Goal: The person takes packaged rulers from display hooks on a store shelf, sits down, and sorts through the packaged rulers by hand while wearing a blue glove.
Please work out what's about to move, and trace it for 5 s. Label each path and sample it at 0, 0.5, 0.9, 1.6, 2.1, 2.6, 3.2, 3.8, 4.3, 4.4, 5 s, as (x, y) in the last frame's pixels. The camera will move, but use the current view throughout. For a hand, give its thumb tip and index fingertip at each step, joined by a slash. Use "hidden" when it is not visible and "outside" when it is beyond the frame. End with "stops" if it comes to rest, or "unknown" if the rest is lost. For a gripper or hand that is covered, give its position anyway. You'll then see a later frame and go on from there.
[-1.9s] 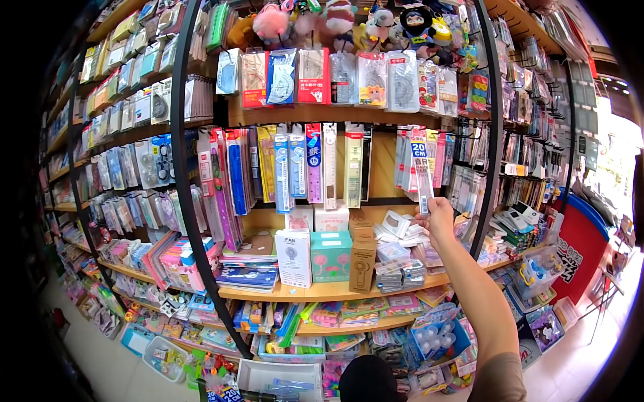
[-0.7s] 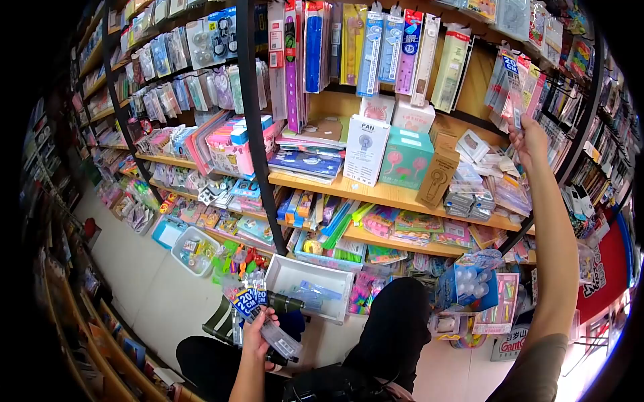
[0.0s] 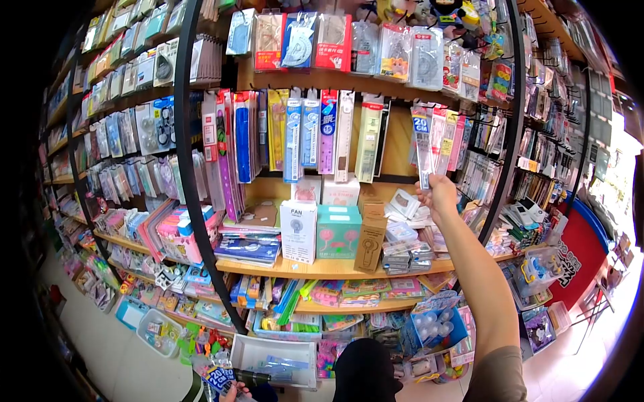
packaged 20 cm ruler: hidden hidden hidden (314, 334) (441, 151) (432, 146) (430, 143) (418, 144) stops
packaged 20 cm ruler: hidden hidden hidden hidden hidden hidden hidden hidden (300, 355) (316, 334) (426, 145)
bunch of packaged rulers: (227, 386) (246, 371) (259, 360) (301, 354) (281, 365) (278, 367) (278, 368) (277, 364) (286, 360) stops
left hand: (233, 386)/(239, 384) (241, 386)/(245, 385) (266, 362)/(270, 362) (303, 344)/(305, 343) (291, 366)/(293, 367) (288, 369)/(290, 369) (287, 369)/(289, 369) (285, 364)/(288, 365) (288, 354)/(294, 355) (290, 356)/(295, 358) (294, 357)/(297, 360)
right hand: (431, 173)/(426, 177) (419, 166)/(413, 173) (375, 231)/(373, 234) (328, 347)/(330, 345) (440, 169)/(439, 168) (433, 159)/(432, 160) (431, 156)/(430, 157) (377, 228)/(378, 218) (307, 367)/(310, 352) (320, 346)/(322, 339) (422, 153)/(424, 150)

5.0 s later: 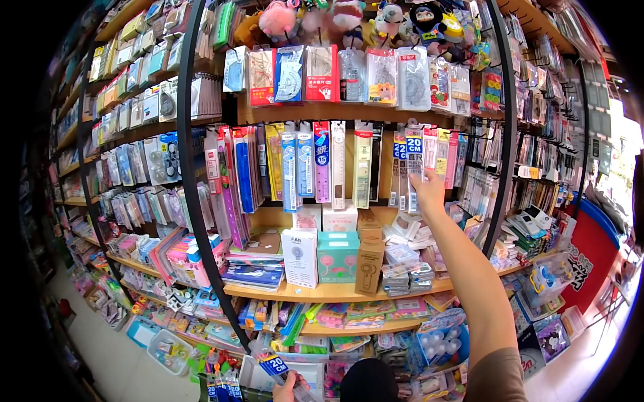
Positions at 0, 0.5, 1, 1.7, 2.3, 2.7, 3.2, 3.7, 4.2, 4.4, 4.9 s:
packaged 20 cm ruler: (414, 169) (412, 167) (409, 168) (398, 170) (398, 170) (398, 170) (398, 170) (398, 170) hidden hidden hidden
packaged 20 cm ruler: hidden hidden hidden hidden (299, 370) (359, 261) (417, 163) (416, 171) (397, 169) stops
left hand: (292, 374)/(296, 377) (293, 374)/(297, 377) (293, 374)/(296, 377) (277, 369)/(295, 367) (279, 372)/(289, 368) (279, 373)/(290, 370) (290, 371)/(297, 370) stops
right hand: (409, 177)/(412, 174) (408, 175)/(417, 165) (405, 176)/(412, 163) (307, 393)/(309, 366) (316, 385)/(318, 376) (370, 285)/(374, 273) (422, 177)/(426, 162) (419, 184)/(423, 171) (385, 211)/(388, 199) (320, 356)/(325, 339) (341, 342)/(344, 342)

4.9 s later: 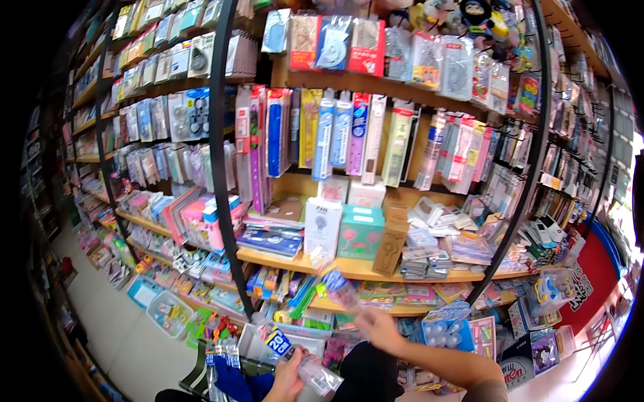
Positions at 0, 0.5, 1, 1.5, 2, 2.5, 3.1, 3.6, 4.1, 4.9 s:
packaged 20 cm ruler: (346, 295) (455, 155) (450, 155) (436, 151) (436, 151) (436, 151) (436, 151) hidden hidden hidden
packaged 20 cm ruler: hidden hidden hidden hidden (314, 342) (460, 149) (456, 149) (443, 150) stops
packaged 20 cm ruler: hidden hidden hidden hidden hidden hidden hidden hidden (363, 289) (463, 146)
bunch of packaged rulers: (298, 360) (303, 357) (303, 357) (300, 355) (297, 354) (298, 347) (312, 334) (319, 324) (345, 308) (350, 323)
left hand: (298, 350)/(301, 351) (305, 349)/(310, 352) (305, 350)/(310, 353) (302, 347)/(308, 351) (299, 348)/(308, 349) (302, 345)/(313, 350) (315, 335)/(327, 342) (320, 322)/(329, 322) (344, 299)/(350, 296) (352, 316)/(358, 317)
right hand: (358, 319)/(361, 320) (452, 170)/(457, 168) (448, 168)/(453, 167) (389, 237)/(395, 233) (324, 358)/(328, 345) (453, 168)/(466, 152) (448, 169)/(458, 154) (417, 210)/(429, 194) (368, 311)/(369, 295) (453, 165)/(463, 149)

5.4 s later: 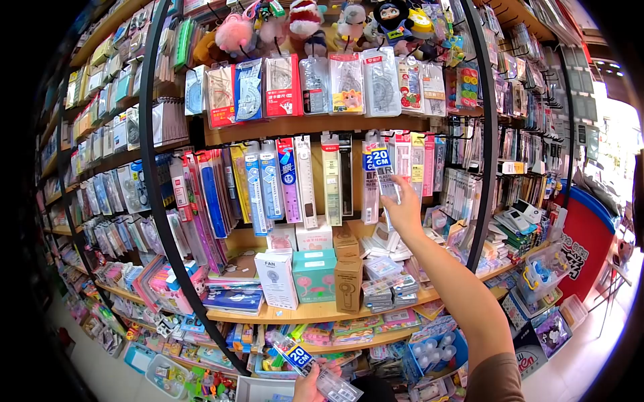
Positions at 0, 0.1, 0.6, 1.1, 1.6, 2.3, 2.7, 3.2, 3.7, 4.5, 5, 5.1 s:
packaged 20 cm ruler: (385, 179) (383, 181) (369, 182) (369, 182) (369, 182) (369, 182) hidden hidden hidden hidden hidden hidden
packaged 20 cm ruler: hidden hidden hidden (340, 276) (388, 178) (380, 181) (363, 179) (363, 179) (363, 179) (363, 179) hidden hidden
packaged 20 cm ruler: hidden hidden hidden hidden hidden hidden hidden (315, 361) (375, 189) (380, 183) (362, 181) (362, 181)
bunch of packaged rulers: (316, 371) (319, 371) (306, 355) (306, 363) (319, 372) (322, 373) (317, 370) (304, 368) stops
left hand: (316, 364)/(323, 364) (317, 364)/(324, 365) (306, 350)/(309, 346) (308, 355)/(318, 358) (320, 363)/(329, 371) (322, 364)/(332, 370) (311, 363)/(328, 368) (299, 361)/(309, 356) (306, 361)/(318, 366) (309, 365)/(318, 366) (310, 364)/(318, 361) (309, 364)/(316, 361)
right hand: (385, 199)/(393, 177) (382, 199)/(391, 177) (323, 335)/(324, 309) (350, 299)/(355, 286) (390, 197)/(398, 178) (381, 195)/(387, 177) (358, 228)/(362, 213) (326, 378)/(330, 366) (386, 213)/(394, 194) (388, 196)/(395, 178) (331, 282)/(338, 265) (313, 352)/(316, 325)

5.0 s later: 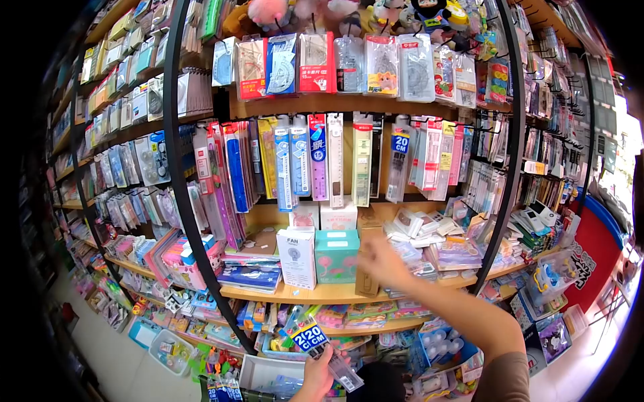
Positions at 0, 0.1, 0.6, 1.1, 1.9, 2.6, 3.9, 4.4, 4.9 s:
packaged 20 cm ruler: hidden hidden (346, 313) (421, 170) (413, 163) (399, 163) (399, 163) (399, 163) hidden
packaged 20 cm ruler: hidden hidden hidden (331, 361) (332, 360) (322, 356) hidden hidden (399, 162)
right hand: (359, 263)/(366, 246) (333, 334)/(339, 306) (358, 326)/(361, 319) (425, 183)/(429, 183) (417, 171)/(422, 166) (337, 371)/(339, 365) unknown

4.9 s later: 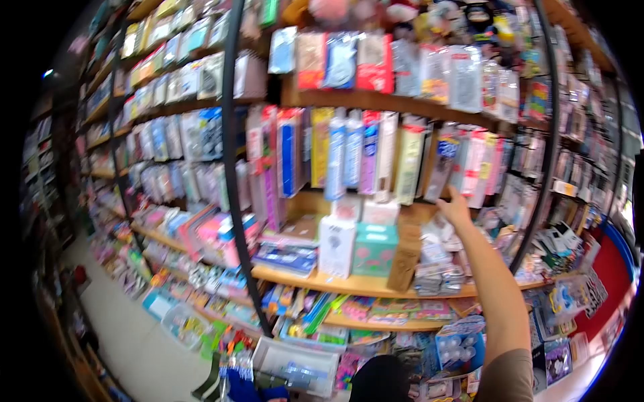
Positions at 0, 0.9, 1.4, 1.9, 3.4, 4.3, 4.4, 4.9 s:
blue glove: (248, 389) (243, 388) (274, 384) (292, 389) (293, 383) (315, 366) (315, 365) (322, 367)
left hand: (278, 401)/(284, 401) outside/(247, 401) (292, 394)/(292, 386) (232, 394)/(218, 390) unknown
right hand: (438, 204)/(447, 193) outside/(261, 400) (277, 384)/(271, 382) (298, 378)/(293, 377) (285, 375)/(284, 378) (303, 359)/(299, 359) (304, 359)/(300, 359) (309, 364)/(306, 363)

